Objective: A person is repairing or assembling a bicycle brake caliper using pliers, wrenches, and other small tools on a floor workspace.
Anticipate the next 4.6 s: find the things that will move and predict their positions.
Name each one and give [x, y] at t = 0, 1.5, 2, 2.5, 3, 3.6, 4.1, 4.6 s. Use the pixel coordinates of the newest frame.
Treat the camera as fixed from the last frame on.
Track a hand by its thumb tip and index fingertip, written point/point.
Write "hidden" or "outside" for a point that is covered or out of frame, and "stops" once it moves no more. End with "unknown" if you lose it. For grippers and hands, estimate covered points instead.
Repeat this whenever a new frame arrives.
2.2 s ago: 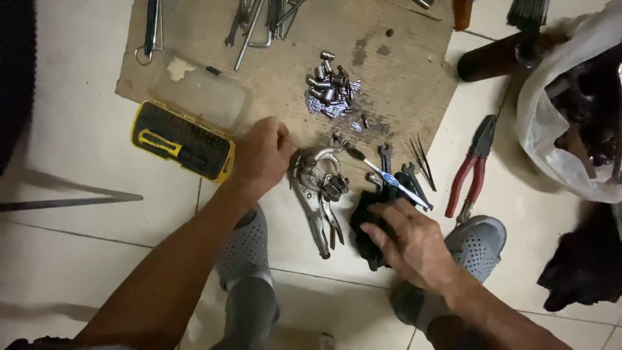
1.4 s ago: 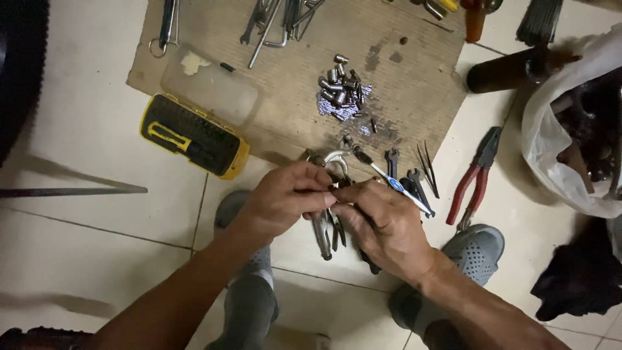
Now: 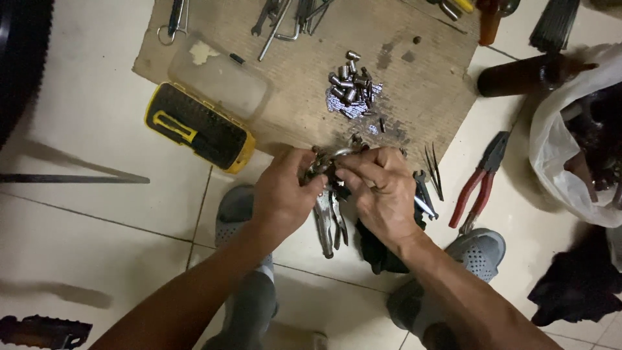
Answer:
silver bicycle brake caliper: [333, 157] [338, 157] [344, 155] [343, 154] [343, 153] [343, 154] [337, 156] [348, 140]
silver locking pliers: [328, 216] [328, 216] [328, 216] [328, 216] [328, 216] [328, 216] [340, 218] [348, 197]
left hand: [325, 178]/[311, 157] [329, 163]/[323, 158] [330, 160]/[326, 153] [333, 156]/[328, 150] [332, 158]/[328, 151] [327, 154]/[327, 149] [337, 179]/[329, 144] [351, 149]/[356, 119]
right hand: [343, 167]/[338, 160] [333, 169]/[333, 162] [334, 169]/[337, 165] [333, 171]/[335, 162] [335, 170]/[339, 161] [336, 169]/[340, 164] [340, 166]/[342, 161] [365, 146]/[370, 144]

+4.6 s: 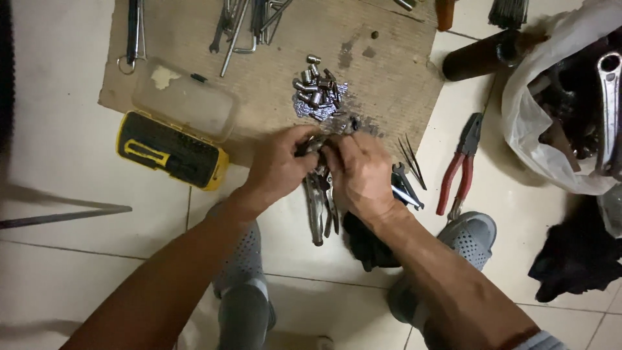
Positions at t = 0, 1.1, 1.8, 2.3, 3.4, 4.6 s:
silver bicycle brake caliper: [317, 143] [322, 145] [322, 144] [322, 144] [324, 147] [348, 148]
silver locking pliers: [319, 200] [324, 200] [324, 200] [325, 201] [324, 201] [331, 202]
left hand: [318, 152]/[319, 122] [315, 154]/[313, 140] [312, 154]/[303, 146] [314, 157]/[303, 150] [318, 147]/[320, 138] [335, 149]/[335, 138]
right hand: [329, 147]/[333, 145] [334, 153]/[337, 140] [331, 154]/[337, 140] [331, 151]/[334, 145] [330, 150]/[335, 146] [405, 179]/[404, 177]

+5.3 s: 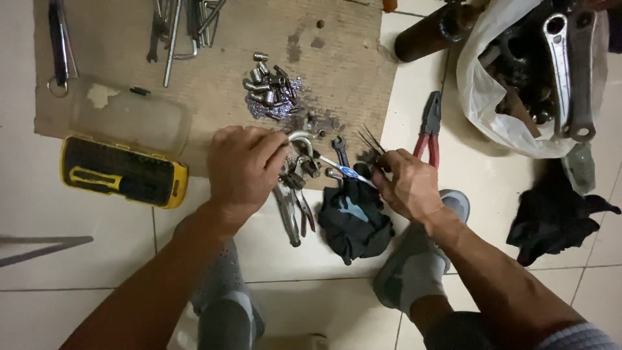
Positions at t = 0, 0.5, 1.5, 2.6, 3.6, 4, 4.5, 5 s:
black rag with blue patch: [355, 223] [355, 223] [355, 223] [355, 223] [349, 252] stops
blue and white toothbrush: [348, 172] [344, 169] [356, 147] stops
dark open-end wrench: hidden hidden [342, 161] [342, 164] [342, 164] [342, 164] [345, 160] [316, 164]
left hand: [288, 144]/[286, 133] [288, 144]/[287, 134] [288, 149]/[289, 136] [287, 155]/[277, 126] [279, 154]/[275, 135] [277, 156]/[271, 136] [274, 153]/[271, 137] [277, 143]/[277, 129]
right hand: [374, 171]/[381, 166] [350, 177]/[353, 166] [345, 175]/[353, 169] [373, 174]/[379, 167] [356, 214]/[366, 207] [354, 201]/[360, 196] [340, 182]/[353, 175] [331, 178]/[324, 178]

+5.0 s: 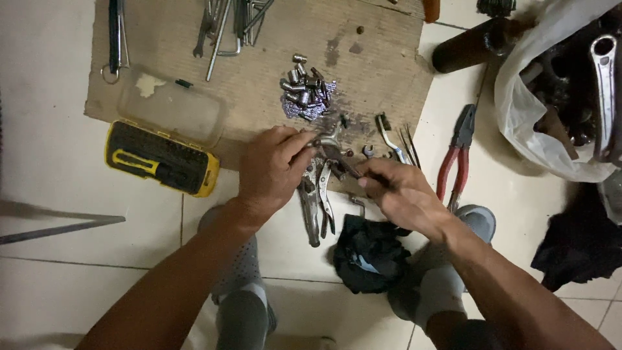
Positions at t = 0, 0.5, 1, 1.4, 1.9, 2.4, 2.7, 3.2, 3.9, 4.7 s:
dark open-end wrench: [348, 166] [343, 163] [338, 172] [316, 172] [292, 149] [295, 150] [295, 152] [290, 157] [301, 147] [301, 139]
left hand: [312, 143]/[312, 129] [313, 148]/[309, 132] [312, 160]/[311, 142] [321, 180]/[317, 171] [283, 147]/[289, 143] [287, 153]/[293, 146] [287, 156]/[289, 150] [281, 157]/[286, 151] [304, 154]/[301, 158] [294, 134]/[303, 131]
right hand: [363, 182]/[355, 181] [364, 176]/[348, 165] [337, 168]/[336, 168] [318, 161]/[316, 165] [320, 175]/[316, 174] [331, 158]/[339, 142] [352, 160]/[353, 152] [355, 167]/[358, 149] [323, 192]/[325, 190] [341, 182]/[340, 186]

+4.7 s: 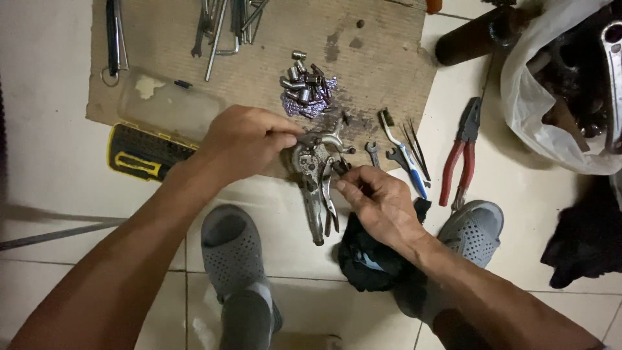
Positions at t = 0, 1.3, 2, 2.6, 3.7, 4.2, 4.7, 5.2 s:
silver bicycle brake caliper: [328, 143] [333, 138] [325, 135] [325, 135] [315, 138] stops
small dark nut: [360, 23] [360, 23] [355, 11] [353, 28] [312, 134] hidden hidden hidden
right hand: [342, 181]/[342, 185] [363, 140]/[367, 140] [362, 32]/[363, 10] [376, 54]/[366, 34] [322, 144]/[321, 137] [315, 141]/[329, 142] [319, 141]/[327, 143] [314, 145]/[325, 147]

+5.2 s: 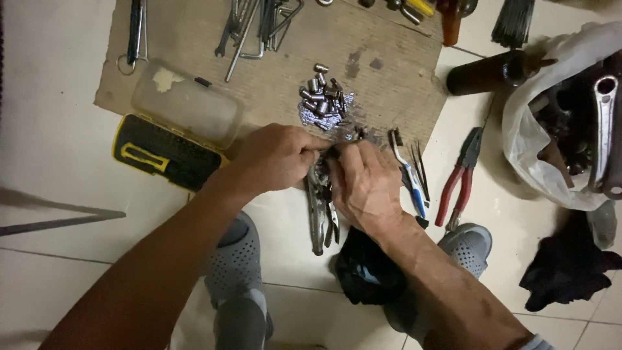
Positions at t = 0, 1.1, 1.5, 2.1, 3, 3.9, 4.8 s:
silver bicycle brake caliper: [329, 152] [333, 152] [342, 156] stops
small steel open-end wrench: [387, 185] [387, 185] [386, 179] [392, 184] [359, 140] [360, 158] [345, 181]
right hand: [333, 159]/[344, 162] [339, 156]/[349, 166] [382, 202]/[396, 190] [383, 194]/[384, 184] [373, 140]/[379, 146] [363, 163]/[360, 162] [341, 205]/[349, 180]

